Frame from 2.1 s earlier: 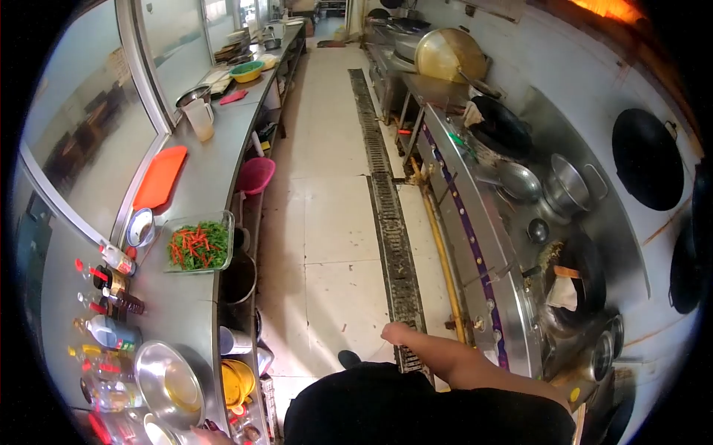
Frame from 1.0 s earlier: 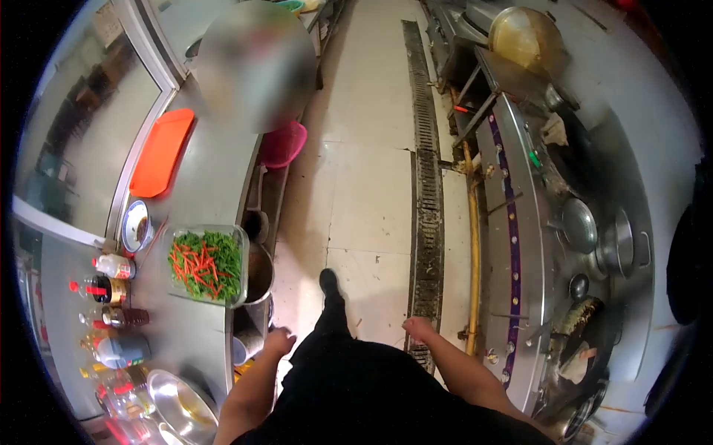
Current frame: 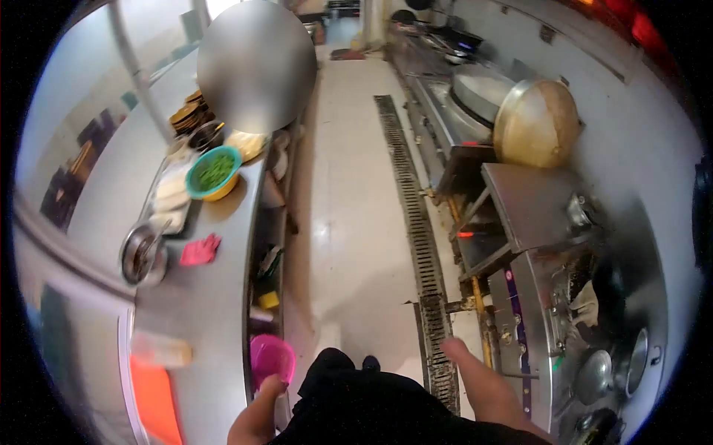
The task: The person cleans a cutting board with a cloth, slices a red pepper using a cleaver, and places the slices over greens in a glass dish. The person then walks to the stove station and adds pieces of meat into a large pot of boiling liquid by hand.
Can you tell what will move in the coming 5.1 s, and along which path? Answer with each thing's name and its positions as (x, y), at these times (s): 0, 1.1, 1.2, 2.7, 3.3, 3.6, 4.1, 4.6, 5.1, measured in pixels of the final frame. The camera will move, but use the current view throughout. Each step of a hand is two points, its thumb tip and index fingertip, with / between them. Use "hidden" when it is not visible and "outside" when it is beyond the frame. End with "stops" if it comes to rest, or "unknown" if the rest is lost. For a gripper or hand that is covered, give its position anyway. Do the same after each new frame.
left hand: (288, 383)/(282, 383) (309, 168)/(305, 170) (304, 165)/(300, 168) (345, 71)/(344, 72) (336, 77)/(336, 79) (330, 79)/(330, 81) (343, 73)/(343, 75) (341, 74)/(339, 75) (337, 72)/(334, 74)
right hand: (439, 351)/(441, 351) (411, 176)/(413, 181) (410, 148)/(411, 153) (418, 130)/(423, 136) (417, 138)/(420, 143) (416, 139)/(418, 145) (416, 145)/(418, 151) (404, 123)/(403, 125) (414, 123)/(413, 119)

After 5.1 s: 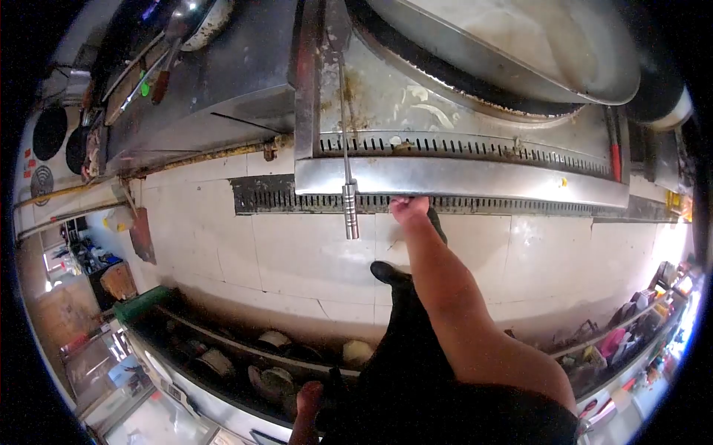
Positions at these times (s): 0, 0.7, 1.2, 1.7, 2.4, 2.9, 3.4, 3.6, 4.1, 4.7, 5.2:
left hand: (322, 388)/(320, 387) (322, 384)/(318, 379) (324, 377)/(318, 371) (323, 359)/(318, 356) (331, 332)/(334, 328) (366, 377)/(366, 375) (396, 398)/(400, 396) (392, 398)/(395, 396) (347, 385)/(350, 383) (203, 316)/(208, 316) (151, 272)/(156, 274)
right hand: (420, 185)/(403, 181) (417, 187)/(407, 187) (417, 182)/(408, 185) (503, 207)/(495, 206) (531, 224)/(525, 219) (411, 235)/(414, 235) (325, 275)/(329, 270) (297, 342)/(296, 333) (302, 262)/(308, 253) (152, 237)/(155, 231) (93, 190)/(91, 182)

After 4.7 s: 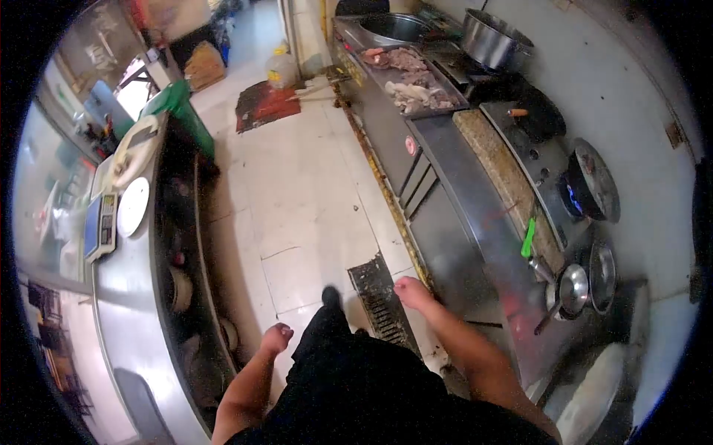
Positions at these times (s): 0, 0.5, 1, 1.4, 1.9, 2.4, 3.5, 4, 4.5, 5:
large pale piece of tripe-like meat: (413, 95) (413, 95) (403, 83) (437, 68) (518, 111) (598, 349) (551, 427) (616, 378) hidden hidden
curved pale strip of meat: hidden hidden hidden (444, 87) (510, 148) (423, 94) stops
left hand: (287, 332)/(285, 331) (285, 207)/(282, 212) (287, 209)/(282, 213) (285, 188)/(280, 190) (315, 165)/(314, 167) (351, 192)/(354, 188) (407, 251)/(400, 250) (388, 246)/(382, 241) (347, 191)/(344, 189) (313, 179)/(311, 181)
right hand: (394, 288)/(397, 285) (401, 113)/(408, 105) (405, 86)/(409, 79) (447, 59)/(445, 60) (532, 103)/(533, 92) (599, 351)/(608, 346) (560, 436)/(557, 439) unknown

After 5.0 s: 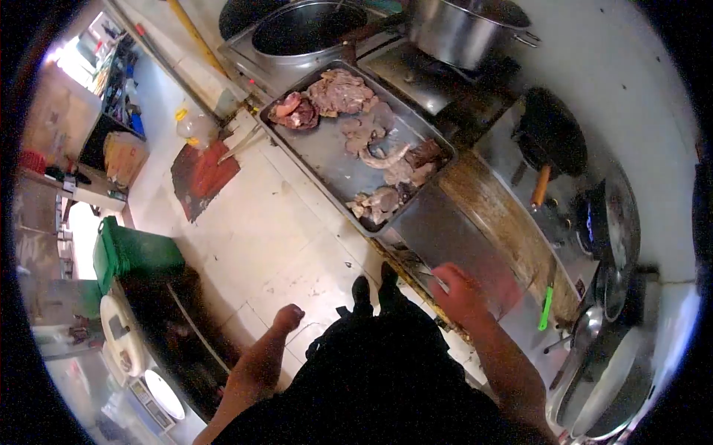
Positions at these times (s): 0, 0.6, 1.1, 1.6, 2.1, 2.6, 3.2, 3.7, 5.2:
left hand: (300, 315)/(298, 315) (307, 321)/(302, 321) (309, 315)/(305, 317) (311, 314)/(308, 317) (313, 317)/(307, 317) (313, 315)/(309, 315) (306, 311)/(304, 316) (302, 300)/(301, 302) (317, 300)/(311, 297)
right hand: (432, 285)/(436, 274) (383, 250)/(383, 240) (384, 244)/(385, 235) (387, 246)/(388, 236) (393, 250)/(393, 239) (394, 252)/(395, 241) (402, 259)/(404, 253) (405, 266)/(406, 261) (425, 339)/(429, 336)

